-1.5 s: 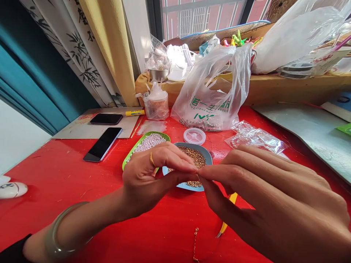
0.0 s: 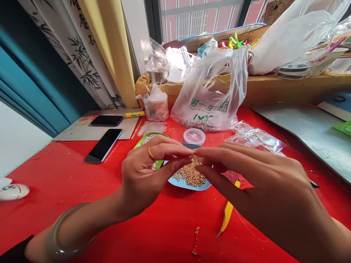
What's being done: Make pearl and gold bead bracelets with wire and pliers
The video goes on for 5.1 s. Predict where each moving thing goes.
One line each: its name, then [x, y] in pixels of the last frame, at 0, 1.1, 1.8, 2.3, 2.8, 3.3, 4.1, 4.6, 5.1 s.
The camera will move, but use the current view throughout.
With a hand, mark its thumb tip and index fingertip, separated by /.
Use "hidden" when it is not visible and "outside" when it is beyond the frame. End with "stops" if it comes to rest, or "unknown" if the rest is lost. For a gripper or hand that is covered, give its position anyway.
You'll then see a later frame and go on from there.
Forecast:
thin beading wire with gold chain end: [195, 161] [196, 171] [189, 163] [188, 163] [189, 160] [189, 161] [193, 175] stops
left hand: [188, 159]/[197, 156] [192, 165]/[191, 170] [179, 175]/[179, 178] [179, 173]/[181, 178] [179, 171]/[181, 175] [181, 176]/[183, 180] [190, 164]/[185, 156] [190, 163]/[185, 156] [192, 165]/[185, 159]
right hand: [204, 159]/[195, 161] [200, 172]/[196, 177] [198, 161]/[187, 168] [198, 162]/[186, 167] [195, 158]/[186, 155] [195, 161]/[186, 161] [196, 174]/[206, 186] [193, 179]/[201, 190] [192, 176]/[201, 188]

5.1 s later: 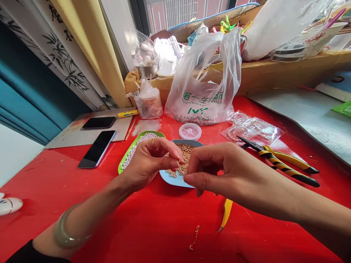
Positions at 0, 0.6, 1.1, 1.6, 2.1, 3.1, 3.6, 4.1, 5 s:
thin beading wire with gold chain end: [184, 175] [185, 176] [185, 176] [184, 175] [180, 172] [183, 157] [183, 156] [185, 170] [188, 170]
left hand: [184, 164]/[176, 158] [182, 165]/[179, 161] [183, 166]/[180, 163] [177, 162]/[184, 162] [178, 166]/[181, 153] [152, 154]/[154, 158] [161, 147]/[161, 147] [183, 155]/[177, 152] [184, 156]/[183, 156]
right hand: [186, 176]/[195, 189] [189, 177]/[197, 189] [188, 177]/[196, 189] [186, 174]/[197, 186] [179, 171]/[183, 175] [182, 155]/[181, 166] [182, 155]/[181, 166] [189, 170]/[189, 191] [193, 172]/[196, 196]

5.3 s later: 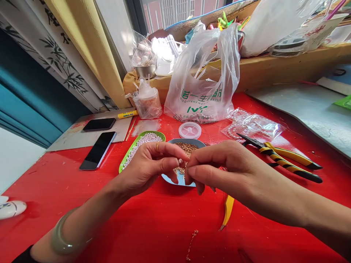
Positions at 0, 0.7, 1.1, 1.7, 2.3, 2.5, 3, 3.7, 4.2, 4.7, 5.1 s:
thin beading wire with gold chain end: [186, 169] [181, 165] [180, 164] [180, 164] [180, 166] [179, 166] [181, 161] [186, 162] stops
white pearl bead: [180, 161] [181, 164] [223, 202] [226, 202] [228, 202] [228, 202] [228, 202] [228, 204] hidden hidden hidden
left hand: [185, 160]/[185, 159] [181, 159]/[184, 156] [178, 151]/[184, 150] [177, 170]/[179, 175] [181, 172]/[179, 177] [180, 173]/[179, 176] [180, 167]/[180, 164] [179, 158]/[171, 154] [181, 164]/[173, 155] [180, 159]/[174, 154] [180, 161]/[172, 155]
right hand: [190, 169]/[195, 194] [179, 168]/[176, 178] [180, 166]/[177, 175] [181, 164]/[174, 172] [184, 166]/[172, 172] [183, 167]/[173, 174] [182, 161]/[178, 164] [191, 162]/[192, 174] [194, 166]/[192, 175] [193, 164]/[192, 172] [193, 162]/[192, 168]

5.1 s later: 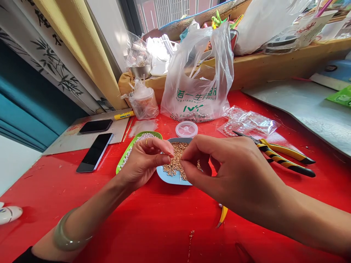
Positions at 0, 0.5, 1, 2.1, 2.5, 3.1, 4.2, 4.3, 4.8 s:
thin beading wire with gold chain end: [179, 161] [180, 161] [180, 159] [180, 160] [176, 158] [176, 151] [175, 154] stops
white pearl bead: hidden hidden hidden hidden [219, 205] [212, 204] stops
left hand: [174, 160]/[166, 154] [176, 161]/[171, 156] [175, 159]/[173, 156] [175, 159]/[172, 156] [178, 161]/[175, 154] [143, 161]/[146, 163] [138, 169]/[141, 170] [139, 169]/[141, 169] [155, 149]/[153, 148]
right hand: [187, 161]/[186, 167] [188, 161]/[187, 167] [187, 160]/[186, 166] [188, 161]/[189, 169] [184, 159]/[180, 163] [181, 153]/[174, 157] [179, 156]/[171, 160] [180, 156]/[171, 159] [178, 157]/[172, 166]

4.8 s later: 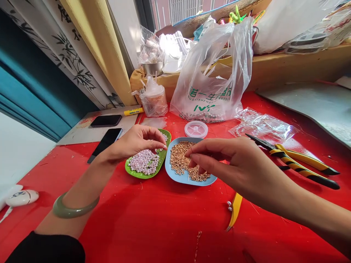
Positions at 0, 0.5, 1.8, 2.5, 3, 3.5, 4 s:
thin beading wire with gold chain end: [189, 156] [188, 168] [190, 168] [192, 166] [186, 162] stops
white pearl bead: [166, 148] [184, 154] [188, 160] [187, 161] [186, 158] hidden hidden
left hand: [166, 147]/[164, 146] [185, 156]/[182, 152] [190, 161]/[187, 156] [190, 162]/[188, 158] [188, 161]/[189, 156] [188, 162]/[189, 157] [192, 162]/[189, 163]
right hand: [193, 156]/[186, 165] [192, 167]/[189, 185] [195, 170]/[192, 189] [193, 169]/[197, 185] [191, 163]/[185, 177] [187, 166]/[178, 166] [188, 166]/[181, 171]

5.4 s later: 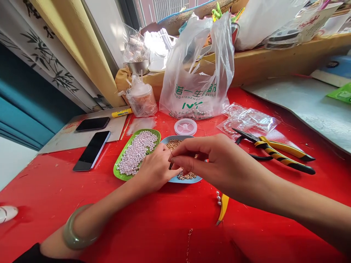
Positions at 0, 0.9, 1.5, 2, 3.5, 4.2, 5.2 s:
thin beading wire with gold chain end: [170, 159] [193, 162] [198, 189] [196, 189] [197, 161] [211, 168] [218, 238]
white pearl bead: [219, 203] [219, 199] hidden hidden outside outside outside
white pearl bead: [219, 198] [220, 195] hidden hidden outside outside outside
white pearl bead: [218, 193] [221, 191] hidden hidden [241, 254] outside outside
small gold bead: hidden [189, 167] [193, 184] [192, 185] hidden hidden hidden
left hand: [177, 166]/[174, 164] [188, 165]/[188, 164] [192, 180]/[193, 181] [193, 183]/[193, 183] [201, 173]/[196, 160] [213, 170]/[214, 165] [196, 157]/[200, 144]
right hand: [176, 159]/[167, 165] [193, 161]/[191, 164] [201, 189]/[204, 204] [199, 190]/[207, 203] [196, 161]/[196, 168] [196, 143]/[186, 137] [160, 131]/[166, 145]

